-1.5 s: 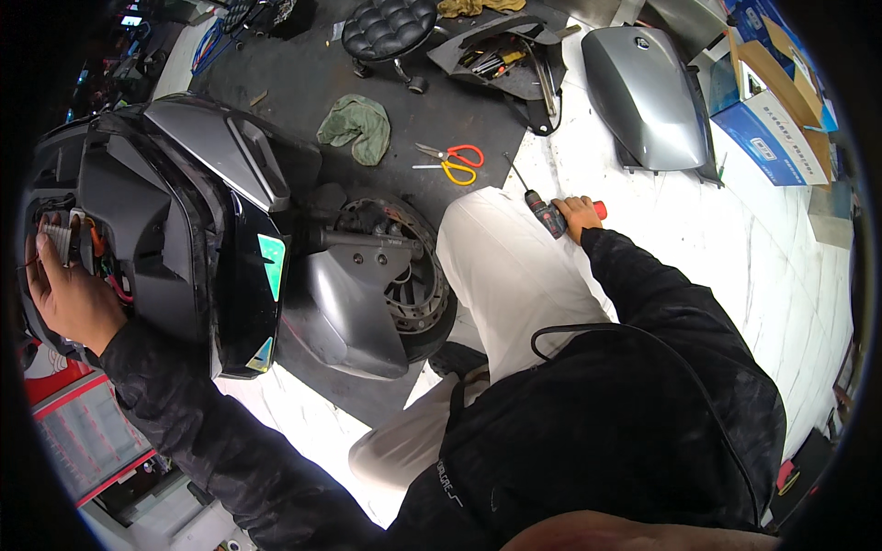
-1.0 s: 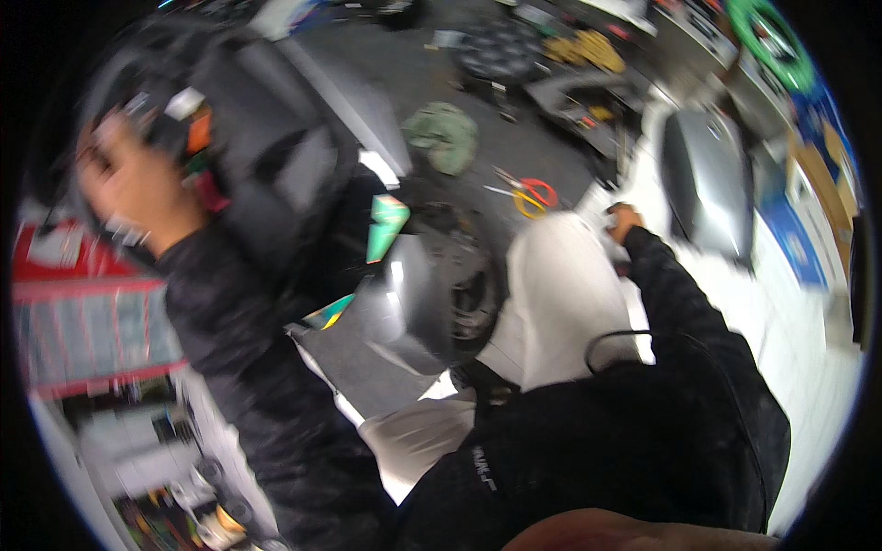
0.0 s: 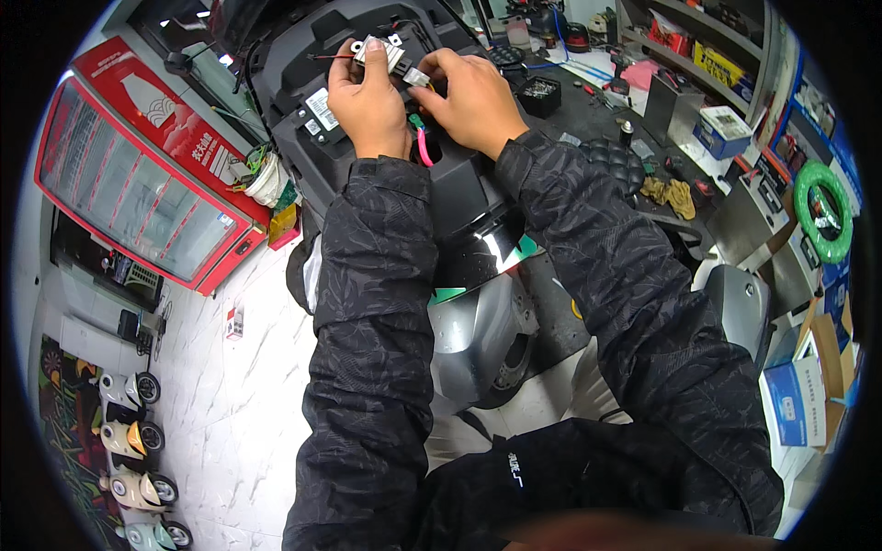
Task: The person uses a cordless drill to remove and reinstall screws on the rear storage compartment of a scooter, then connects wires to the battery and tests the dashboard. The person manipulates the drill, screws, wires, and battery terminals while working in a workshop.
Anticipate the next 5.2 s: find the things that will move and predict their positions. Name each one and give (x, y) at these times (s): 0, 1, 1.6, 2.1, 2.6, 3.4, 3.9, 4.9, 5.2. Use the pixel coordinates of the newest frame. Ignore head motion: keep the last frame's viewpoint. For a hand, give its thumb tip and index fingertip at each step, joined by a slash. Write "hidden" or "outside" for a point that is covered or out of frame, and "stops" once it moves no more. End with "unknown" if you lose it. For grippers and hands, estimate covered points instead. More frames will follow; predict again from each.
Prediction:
silver finned electrical module: (382, 54) (387, 59) (401, 58) (403, 54) (406, 54) (405, 54) (406, 55) (413, 54) (415, 52)
thin red and black wire lead: (328, 56) (333, 54) (345, 48) (354, 42) (370, 38) (373, 37) (372, 37) (380, 31) (380, 32)
left hand: (372, 44)/(360, 40) (377, 49)/(365, 38) (394, 51)/(382, 38) (397, 49)/(370, 36) (409, 66)/(380, 48) (407, 64)/(384, 50) (408, 66)/(385, 62) (414, 65)/(388, 56) (417, 65)/(391, 58)
right hand: (415, 91)/(429, 72) (413, 88)/(426, 70) (431, 82)/(438, 59) (434, 84)/(439, 58) (427, 96)/(430, 78) (436, 84)/(432, 64) (435, 105)/(426, 96) (421, 109)/(425, 101) (423, 109)/(428, 101)

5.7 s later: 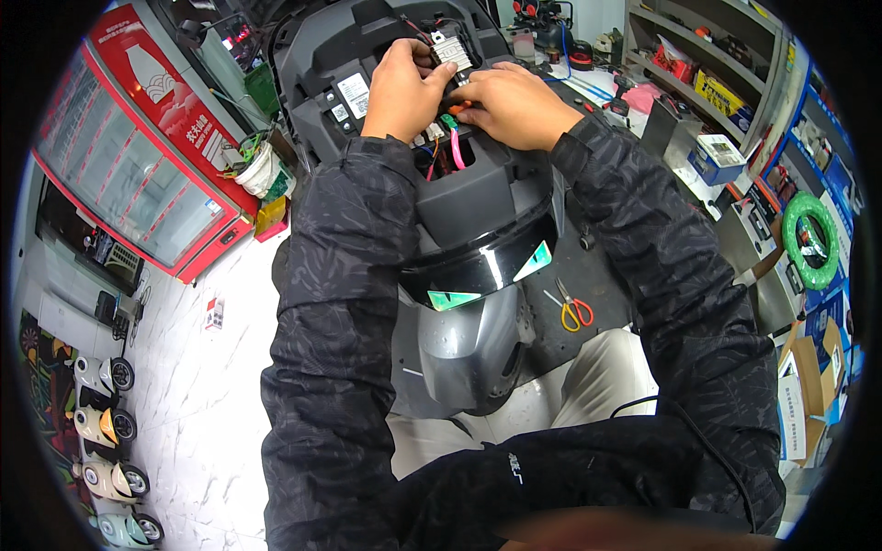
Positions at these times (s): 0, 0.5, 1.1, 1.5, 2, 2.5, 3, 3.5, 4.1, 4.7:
silver finned electrical module: (451, 54) (450, 50) (445, 55) (440, 55) (436, 54) (369, 42) (389, 39) (429, 54) (450, 59) (458, 58)
left hand: (454, 65)/(425, 54) (453, 65)/(423, 54) (446, 66)/(419, 53) (442, 68)/(418, 55) (433, 66)/(409, 51) (361, 59)/(350, 47) (381, 63)/(372, 40) (429, 68)/(405, 52) (452, 71)/(429, 51) (466, 70)/(443, 48)
right hand: (461, 110)/(459, 104) (455, 96)/(459, 93) (448, 111)/(456, 97) (467, 90)/(465, 64) (592, 138)/(592, 117) (620, 380)/(623, 379) (592, 334)/(589, 333) (596, 330)/(601, 326) (595, 128)/(586, 115) (460, 35)/(468, 29)

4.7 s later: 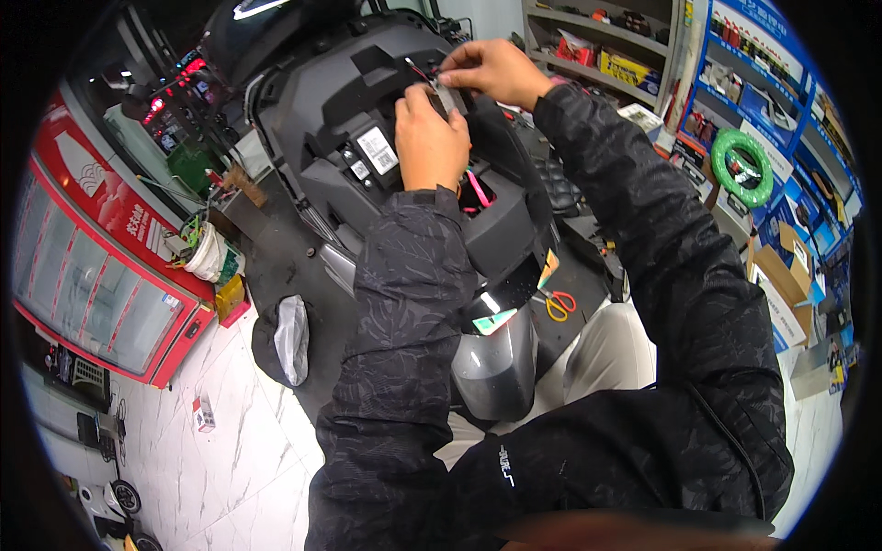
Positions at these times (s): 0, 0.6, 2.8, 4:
cordless drill: hidden hidden (629, 359) (616, 131)
thin red and black wire lead: (418, 69) (417, 69) hidden (399, 77)
left hand: (453, 113)/(428, 94) (452, 109)/(426, 92) (429, 120)/(408, 94) (442, 115)/(418, 86)
right hand: (442, 80)/(442, 72) (440, 82)/(434, 75) (615, 356)/(614, 345) (576, 171)/(569, 141)

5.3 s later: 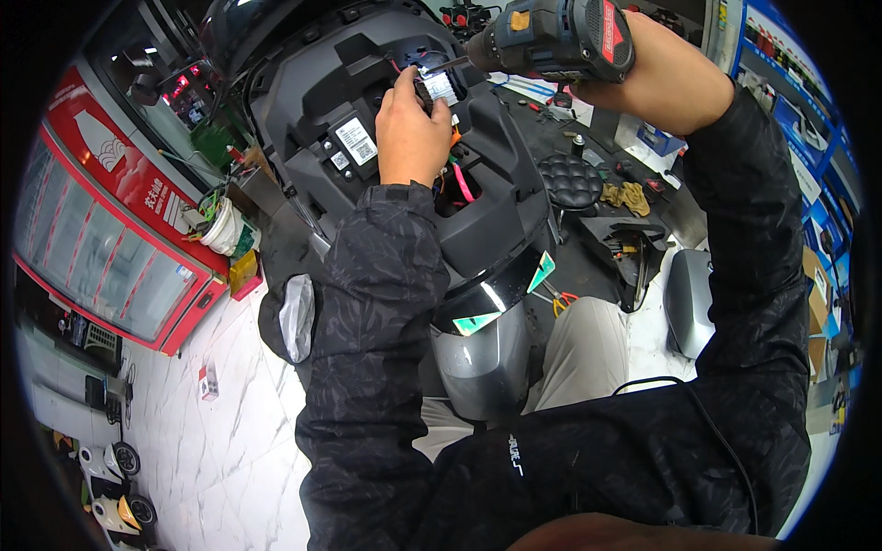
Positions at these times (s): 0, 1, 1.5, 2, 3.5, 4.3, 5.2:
cordless drill: (558, 41) (560, 54) (561, 58) (560, 56) (622, 364) hidden hidden
left hand: (440, 103)/(413, 73) (441, 99)/(412, 69) (441, 96)/(412, 68) (441, 99)/(413, 73) (400, 69)/(370, 53) (404, 58)/(393, 54) (402, 62)/(390, 58)
right hand: (587, 94)/(546, 43) (570, 99)/(548, 49) (590, 113)/(543, 52) (576, 106)/(534, 57) (627, 377)/(631, 360) (608, 201)/(610, 186) (425, 49)/(429, 42)

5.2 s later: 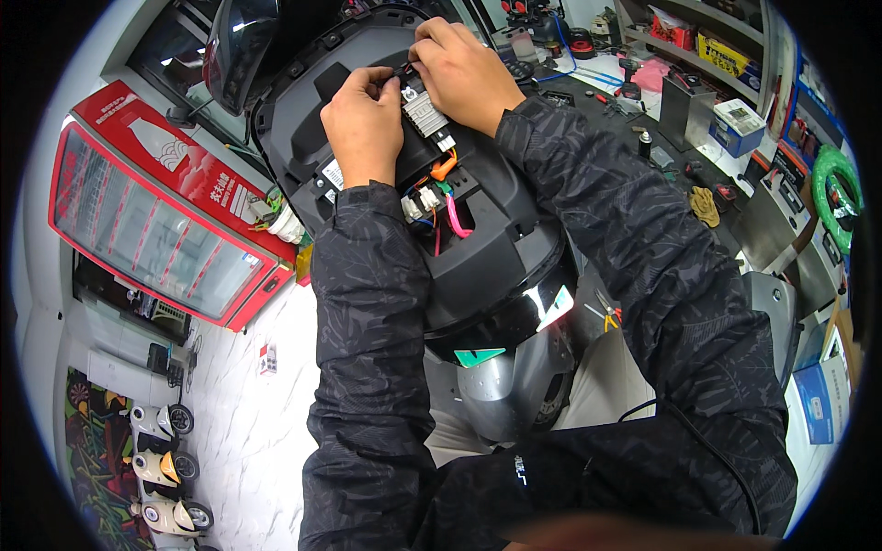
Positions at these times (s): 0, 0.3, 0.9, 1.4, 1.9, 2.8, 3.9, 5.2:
right hand: (419, 62)/(422, 52) (420, 65)/(420, 54) (412, 80)/(406, 67) (416, 73)/(412, 61) (418, 76)/(411, 62) (423, 75)/(416, 64) (420, 78)/(412, 66) (415, 65)/(419, 58)

